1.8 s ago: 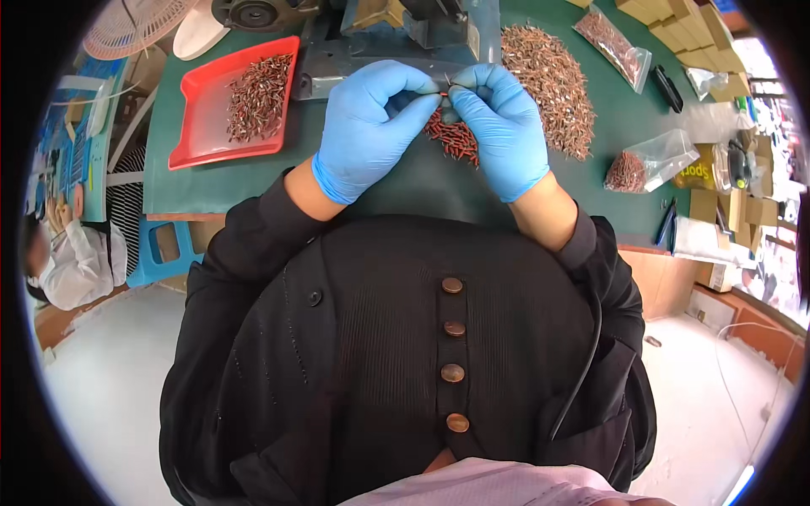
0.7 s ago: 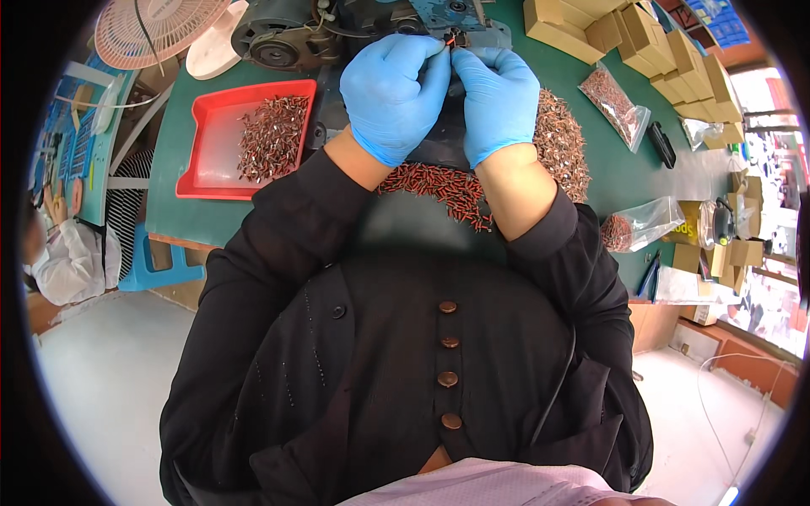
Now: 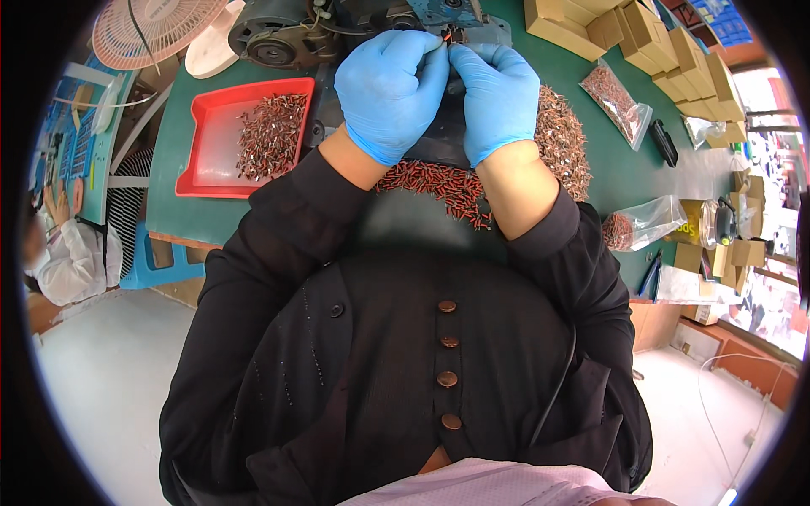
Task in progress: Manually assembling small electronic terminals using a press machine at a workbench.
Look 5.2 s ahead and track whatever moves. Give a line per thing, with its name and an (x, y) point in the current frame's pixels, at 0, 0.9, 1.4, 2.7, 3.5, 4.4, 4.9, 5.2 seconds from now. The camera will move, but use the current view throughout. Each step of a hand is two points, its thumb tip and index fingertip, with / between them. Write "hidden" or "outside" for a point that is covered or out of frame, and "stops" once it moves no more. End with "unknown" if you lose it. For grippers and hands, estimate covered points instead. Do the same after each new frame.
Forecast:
small red component: (447, 38) (449, 39) (457, 40) (464, 34) hidden hidden hidden hidden
left hand: (439, 50)/(435, 48) (444, 50)/(439, 49) (451, 52)/(447, 51) (459, 46)/(455, 46) (266, 165)/(259, 160) (485, 248)/(489, 239) (471, 231)/(472, 226) (459, 234)/(461, 229)
right hand: (454, 49)/(453, 54) (456, 49)/(454, 52) (463, 52)/(462, 57) (470, 44)/(466, 44) (536, 221)/(538, 211) (502, 249)/(510, 251) (500, 239)/(501, 234) (502, 242)/(503, 233)

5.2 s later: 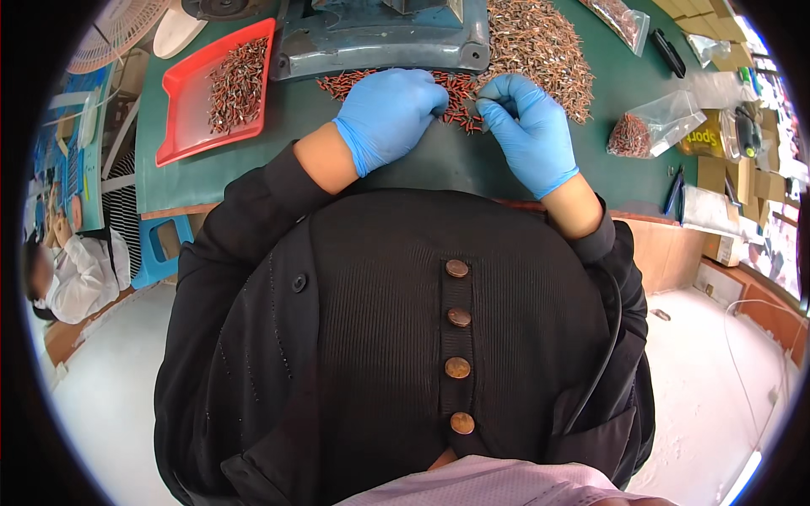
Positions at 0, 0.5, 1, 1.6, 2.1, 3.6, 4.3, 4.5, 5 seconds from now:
small metal terminal: (477, 101) (472, 107) (472, 106) (465, 73) (446, 76) outside outside outside hidden
small red component: hidden hidden hidden (452, 80) (440, 72) outside outside outside hidden
left hand: (430, 113)/(432, 107) (420, 110)/(420, 105) (422, 115)/(428, 110) (445, 84)/(451, 79) (431, 70)/(441, 58) outside outside outside (252, 37)/(246, 36)
right hand: (482, 108)/(482, 99) (477, 110)/(475, 105) (474, 114)/(472, 106) (474, 85)/(469, 78) (460, 93)/(458, 77) outside outside outside (513, 51)/(511, 45)

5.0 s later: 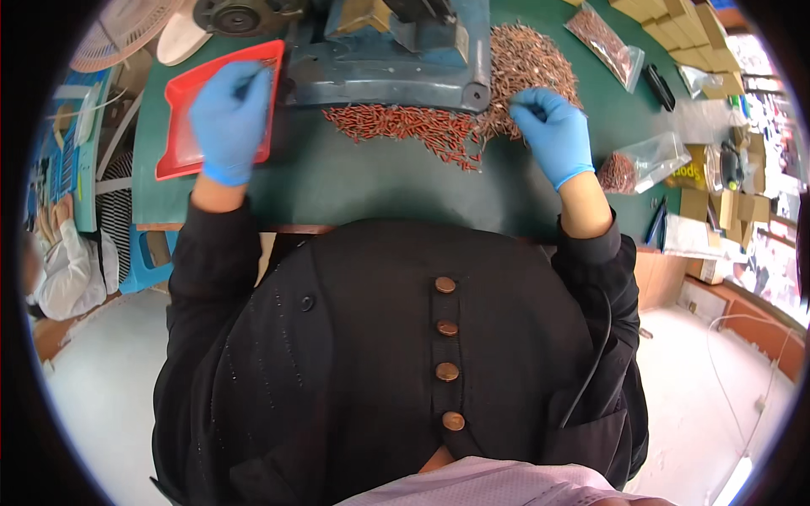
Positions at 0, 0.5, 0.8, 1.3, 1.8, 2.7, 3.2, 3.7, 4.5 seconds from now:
small red component: hidden hidden hidden hidden hidden hidden (438, 125) (411, 106) (397, 42)
small metal terminal: hidden hidden hidden hidden hidden (487, 147) (464, 125) (417, 85) (410, 25)
left hand: (266, 71)/(260, 68) (274, 98)/(270, 90) (417, 139)/(417, 133) (444, 156)/(447, 151) (442, 155)/(441, 149) (444, 147)/(461, 133) (436, 133)/(452, 116) (404, 119)/(405, 94) (388, 57)/(389, 54)
right hand: (520, 103)/(518, 96) (509, 148)/(505, 138) (498, 143)/(497, 136) (498, 153)/(506, 152) (496, 156)/(501, 148) (500, 149)/(488, 139) (478, 136)/(471, 118) (427, 96)/(426, 87) (412, 35)/(420, 32)

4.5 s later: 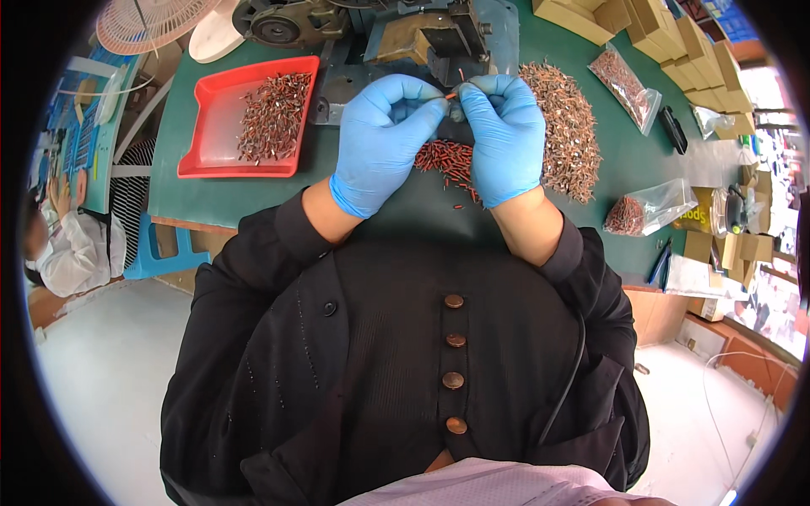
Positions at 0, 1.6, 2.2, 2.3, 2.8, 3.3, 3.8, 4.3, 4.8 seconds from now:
small red component: (451, 95) (454, 25) (352, 70) (332, 82) (248, 147) hidden hidden hidden hidden
small metal terminal: (462, 78) (461, 24) hidden hidden hidden hidden hidden hidden hidden
small metal terminal: hidden hidden hidden hidden hidden hidden hidden (502, 196) (471, 196)
left hand: (442, 108)/(442, 104) (444, 37)/(442, 31) (266, 115)/(263, 109) (245, 129)/(245, 122) (236, 161)/(241, 165) (262, 149)/(263, 147) (456, 217)/(455, 209) (474, 200)/(478, 192) (456, 188)/(470, 174)
right hand: (463, 88)/(470, 86) (468, 42)/(470, 48) (532, 184)/(532, 175) (521, 186)/(519, 176) (509, 209)/(510, 200) (509, 207)/(508, 195) (508, 196)/(509, 188) (502, 203)/(502, 194) (478, 207)/(483, 197)

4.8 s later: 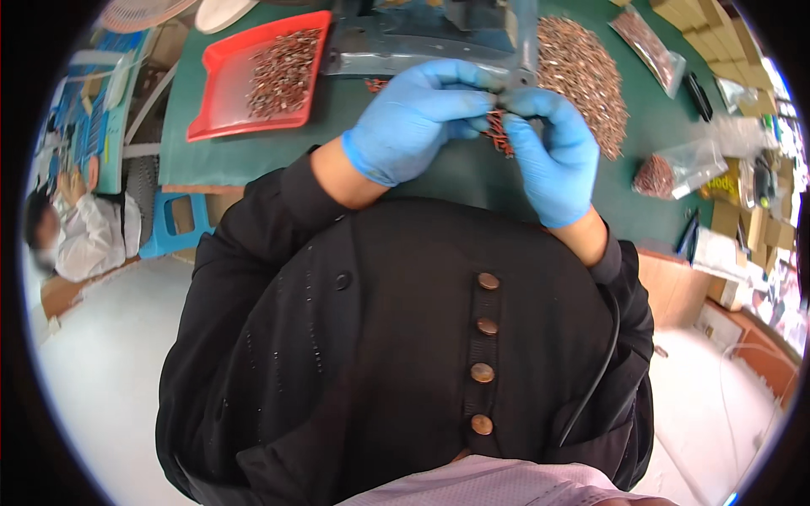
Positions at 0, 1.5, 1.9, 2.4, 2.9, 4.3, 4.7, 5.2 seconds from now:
small red component: (495, 99) outside outside outside outside outside (508, 29) (520, 59)
small metal terminal: (501, 109) outside outside outside outside outside (504, 23) (524, 71)
left hand: (485, 97)/(499, 86) outside outside outside outside outside (481, 35)/(491, 38) (487, 75)/(498, 54)
right hand: (510, 121)/(514, 109) outside outside outside outside (523, 2)/outside (532, 41)/(524, 27) (540, 65)/(537, 42)

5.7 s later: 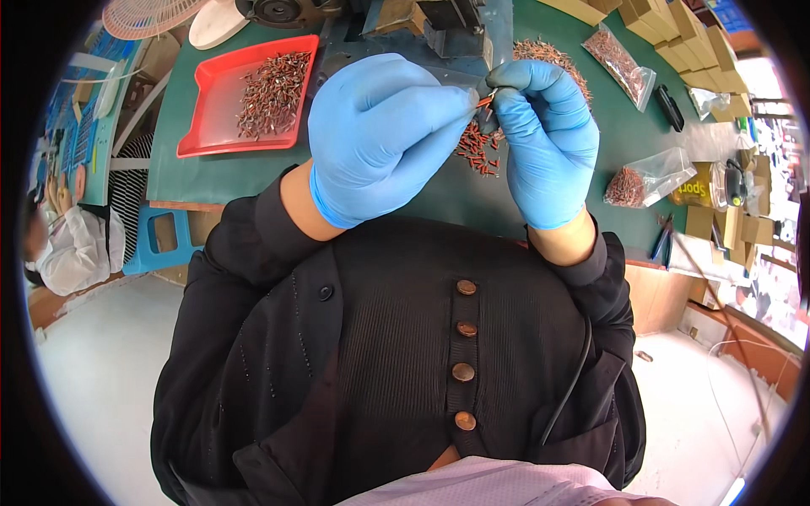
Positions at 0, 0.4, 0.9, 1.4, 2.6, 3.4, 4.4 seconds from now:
small red component: (485, 101) (498, 116) hidden hidden hidden hidden hidden
small metal terminal: (489, 111) (500, 127) hidden hidden hidden hidden hidden
left hand: (446, 109)/(472, 95) (459, 121)/(490, 113) (271, 92)/(267, 86) (378, 98)/(376, 86) (534, 174)/(536, 170) (457, 175)/(456, 172) (482, 161)/(484, 157)
right hand: (499, 97)/(496, 78) (509, 111)/(507, 91) (555, 151)/(557, 142) (551, 161)/(553, 156) (585, 175)/(585, 169) (529, 193)/(540, 188) (535, 184)/(547, 183)

